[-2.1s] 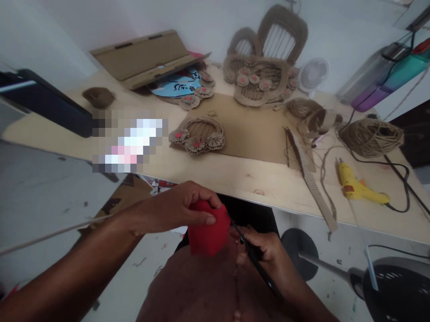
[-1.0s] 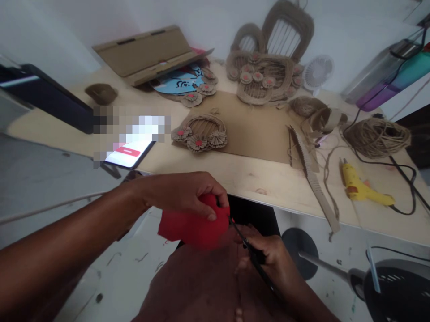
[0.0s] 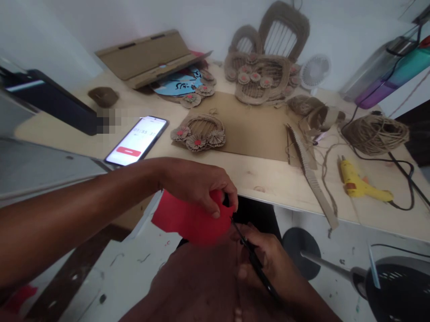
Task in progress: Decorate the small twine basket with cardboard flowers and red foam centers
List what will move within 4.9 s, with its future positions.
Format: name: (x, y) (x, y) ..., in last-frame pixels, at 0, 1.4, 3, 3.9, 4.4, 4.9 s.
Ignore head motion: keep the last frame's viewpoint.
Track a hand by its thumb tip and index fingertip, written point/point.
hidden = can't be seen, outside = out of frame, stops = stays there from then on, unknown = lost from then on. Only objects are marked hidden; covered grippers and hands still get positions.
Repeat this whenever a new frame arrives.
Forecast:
red foam sheet: (192, 222) (193, 217) (219, 181) (221, 170) (216, 173) (211, 177)
black scissors: (253, 256) (256, 249) (257, 233) (260, 219) (260, 224) (259, 235)
left hand: (218, 220)/(234, 218) (224, 219)/(247, 212) (235, 202)/(222, 187) (245, 182)/(244, 193) unknown
right hand: (232, 268)/(224, 239) (236, 249)/(230, 250) (243, 233)/(228, 218) (249, 212)/(233, 209) (245, 218)/(234, 216) (240, 239)/(235, 241)

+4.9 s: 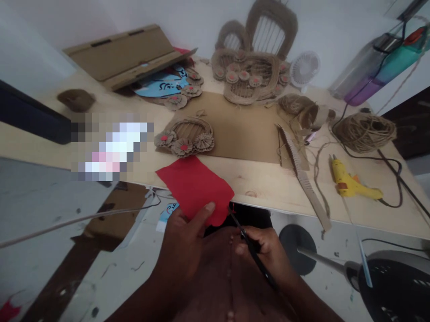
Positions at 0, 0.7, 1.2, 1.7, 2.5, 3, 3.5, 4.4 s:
red foam sheet: (196, 188) (241, 179) (232, 174) (230, 176) (232, 177) (232, 177) stops
left hand: (214, 199)/(218, 213) (249, 198)/(246, 203) (226, 205)/(222, 204) (230, 205)/(229, 206) (234, 209)/(232, 210) (234, 210)/(232, 211) (235, 211)/(233, 211) (230, 212)/(231, 208)
right hand: (230, 252)/(227, 252) (239, 252)/(230, 247) (231, 242)/(222, 240) (228, 256)/(225, 245) (229, 242)/(219, 225) (231, 238)/(220, 236) (232, 239)/(220, 239) (234, 244)/(222, 249)

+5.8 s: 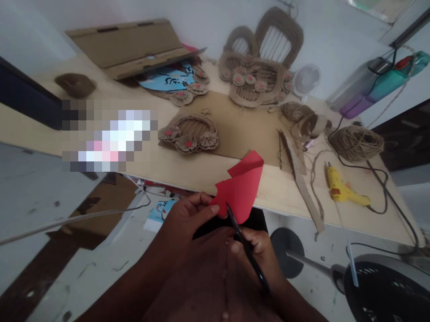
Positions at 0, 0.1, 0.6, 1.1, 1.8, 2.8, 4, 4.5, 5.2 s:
red foam sheet: (242, 186) (241, 184) (240, 185) (239, 183) (241, 186) (245, 185) (250, 186) (250, 183) (251, 182)
black scissors: (245, 244) (244, 242) (241, 246) (241, 245) (242, 248) (246, 251) (250, 241) (249, 238) (251, 237)
left hand: (222, 207)/(219, 209) (225, 208)/(222, 206) (225, 204)/(221, 205) (228, 202)/(226, 201) (229, 204)/(229, 203) (234, 209)/(227, 214) (240, 212)/(234, 217) (237, 212)/(235, 212) (240, 212)/(237, 212)
right hand: (228, 245)/(220, 254) (227, 242)/(217, 248) (223, 246)/(216, 240) (222, 246)/(216, 242) (222, 248)/(217, 238) (226, 247)/(219, 241) (228, 236)/(235, 252) (226, 242)/(225, 238) (232, 235)/(224, 228)

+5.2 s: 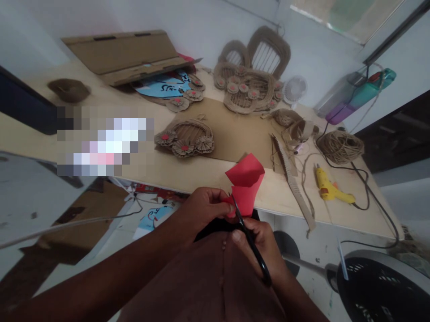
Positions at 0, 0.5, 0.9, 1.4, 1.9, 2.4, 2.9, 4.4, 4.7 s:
red foam sheet: (246, 182) (245, 182) (246, 181) (246, 180) (247, 180) (247, 181) (258, 153) (291, 180) (285, 179)
black scissors: (247, 234) (246, 235) (246, 235) (246, 234) (249, 234) (249, 233) (254, 219) (259, 207) (258, 206)
left hand: (236, 211)/(233, 211) (237, 209)/(233, 212) (235, 209)/(232, 211) (235, 212)/(233, 212) (239, 212)/(234, 212) (236, 206)/(231, 201) (249, 182)/(242, 183) (261, 170)/(258, 173) (260, 170)/(259, 172)
right hand: (229, 233)/(221, 228) (229, 232)/(221, 235) (228, 235)/(226, 237) (226, 237)/(224, 231) (232, 230)/(222, 227) (232, 222)/(222, 233) (237, 212)/(222, 210) (242, 197)/(237, 194) (242, 197)/(236, 196)

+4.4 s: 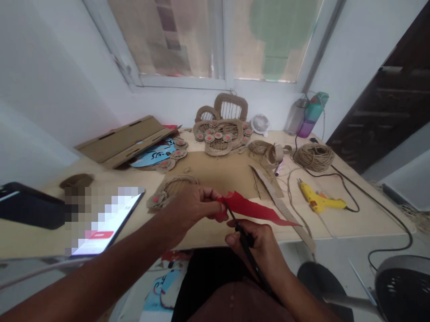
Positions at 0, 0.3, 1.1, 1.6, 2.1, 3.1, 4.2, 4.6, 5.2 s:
red foam sheet: (255, 209) (250, 210) (248, 216) (247, 221) (243, 212) (244, 205) (241, 211) (247, 218) (252, 221)
left hand: (228, 209)/(226, 212) (227, 209)/(226, 211) (226, 211)/(223, 210) (217, 204)/(215, 206) (217, 207)/(214, 212) (219, 211)/(214, 216) (213, 203)/(218, 211) (222, 209)/(218, 212) (225, 217)/(218, 224)
right hand: (225, 237)/(223, 234) (225, 237)/(224, 236) (217, 234)/(218, 249) (217, 236)/(216, 251) (217, 236)/(215, 248) (218, 238)/(214, 241) (220, 234)/(215, 243) (220, 235)/(214, 243) (220, 240)/(216, 253)

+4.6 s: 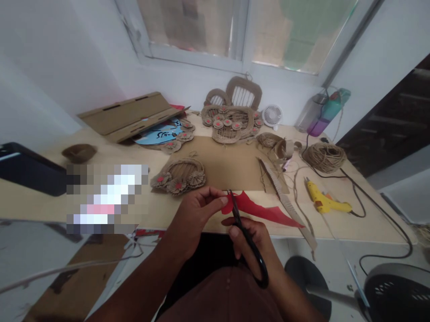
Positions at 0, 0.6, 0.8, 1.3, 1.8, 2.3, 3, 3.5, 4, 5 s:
red foam sheet: (261, 211) (265, 215) (265, 219) (261, 218) (254, 216) stops
black scissors: (246, 234) (246, 237) (246, 238) (247, 241) (248, 243) (249, 248) (248, 251) (244, 247) (244, 248) (254, 235)
small red foam circle: hidden hidden (225, 204) (222, 208) (219, 212) (215, 217) (215, 216) (215, 218) (216, 220) (222, 222)
left hand: (232, 199)/(227, 201) (234, 207)/(227, 213) (231, 208)/(228, 214) (226, 210)/(224, 215) (224, 215)/(221, 218) (219, 223)/(214, 222) (220, 224)/(214, 224) (219, 224)/(213, 224) (218, 227)/(212, 226) (231, 221)/(225, 223)
right hand: (229, 224)/(218, 231) (227, 229)/(220, 240) (227, 230)/(222, 246) (227, 235)/(224, 251) (227, 243)/(228, 252) (227, 251)/(230, 255) (228, 260)/(229, 255) (225, 255)/(241, 262) (228, 249)/(240, 263) (235, 230)/(231, 235)

